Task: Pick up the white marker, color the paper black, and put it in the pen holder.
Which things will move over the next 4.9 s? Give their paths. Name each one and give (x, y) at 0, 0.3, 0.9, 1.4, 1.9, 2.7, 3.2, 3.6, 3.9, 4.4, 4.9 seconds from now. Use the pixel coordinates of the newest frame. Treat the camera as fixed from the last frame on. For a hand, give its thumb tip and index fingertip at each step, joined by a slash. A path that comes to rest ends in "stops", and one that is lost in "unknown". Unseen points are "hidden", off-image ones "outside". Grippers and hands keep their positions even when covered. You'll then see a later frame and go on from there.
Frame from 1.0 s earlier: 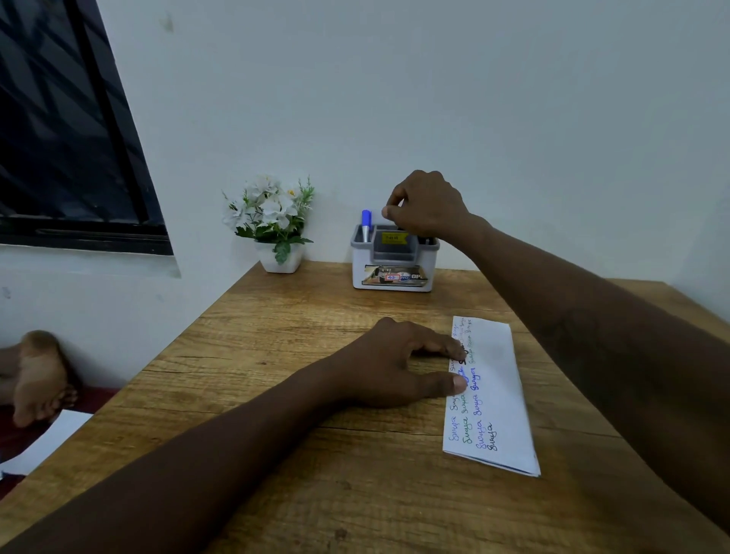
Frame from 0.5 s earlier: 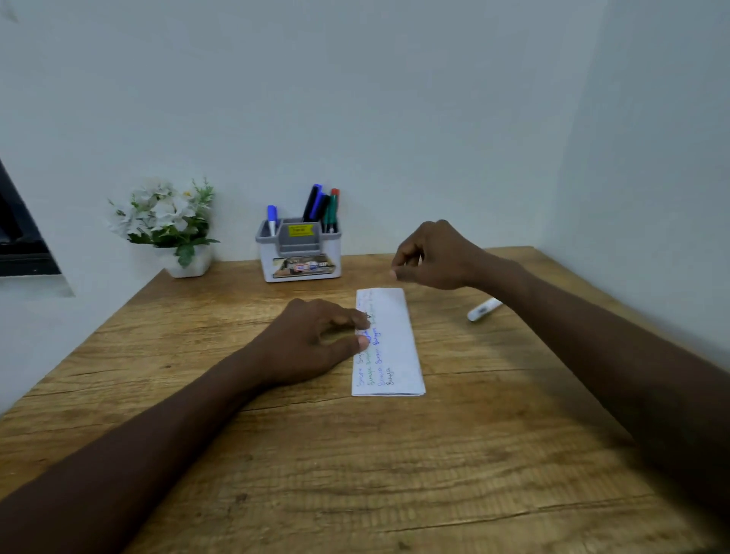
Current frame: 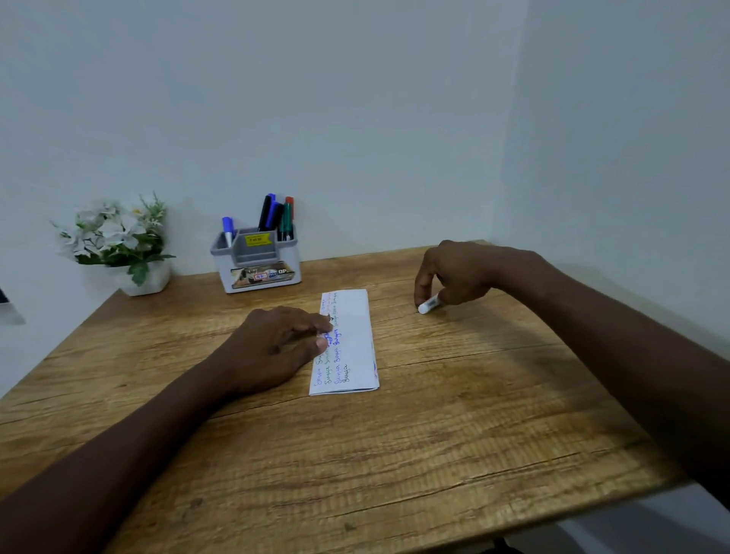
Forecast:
white marker with red band: (432, 303) (408, 298) (331, 261) (350, 283) (382, 292) (366, 301) (366, 300) (367, 299) stops
black marker cap: hidden hidden (305, 299) (291, 314) (278, 326) (289, 335) stops
left hand: (324, 340)/(334, 322) (316, 315)/(323, 301) (315, 296)/(324, 306) (319, 315)/(314, 348) (314, 332)/(301, 342) (327, 369)/(299, 356) (329, 366)/(313, 352) (328, 368)/(305, 354) (329, 367)/(307, 354) (325, 370)/(299, 356) (326, 369)/(299, 353)
right hand: (423, 311)/(416, 306) (395, 298)/(399, 295) (320, 245)/(334, 282) (315, 288)/(326, 320) (351, 310)/(346, 317) (339, 344)/(351, 341) (342, 341)/(353, 339) (344, 337)/(354, 337) (344, 335)/(356, 334) (343, 331)/(355, 332) (343, 327)/(355, 330)

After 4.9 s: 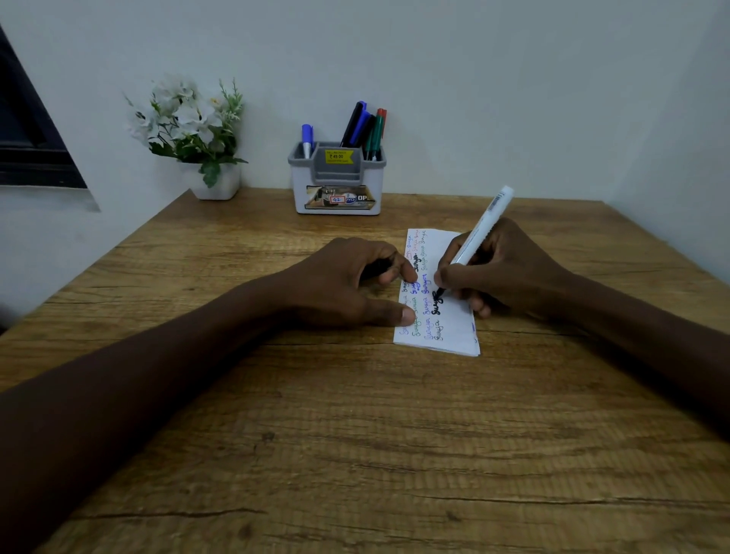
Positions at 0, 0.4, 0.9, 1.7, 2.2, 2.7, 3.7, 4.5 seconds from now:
white marker with red band: (476, 238) (483, 231) (482, 231) (493, 229) (476, 228) (451, 249) (444, 213) (318, 109)
black marker cap: (375, 270) (375, 271) (376, 270) (389, 260) (395, 255) (384, 256) (432, 208) (338, 61)
left hand: (415, 318)/(385, 293) (415, 318)/(385, 293) (415, 318)/(384, 292) (394, 238)/(402, 263) (405, 273)/(408, 243) (395, 264)/(404, 241) (402, 248)/(393, 213) (406, 270)/(404, 249)
right hand: (437, 273)/(449, 279) (441, 265)/(450, 272) (441, 265)/(449, 272) (444, 248)/(461, 240) (479, 222)/(462, 228) (450, 252)/(441, 251) (431, 234)/(426, 210) (324, 105)/(341, 52)

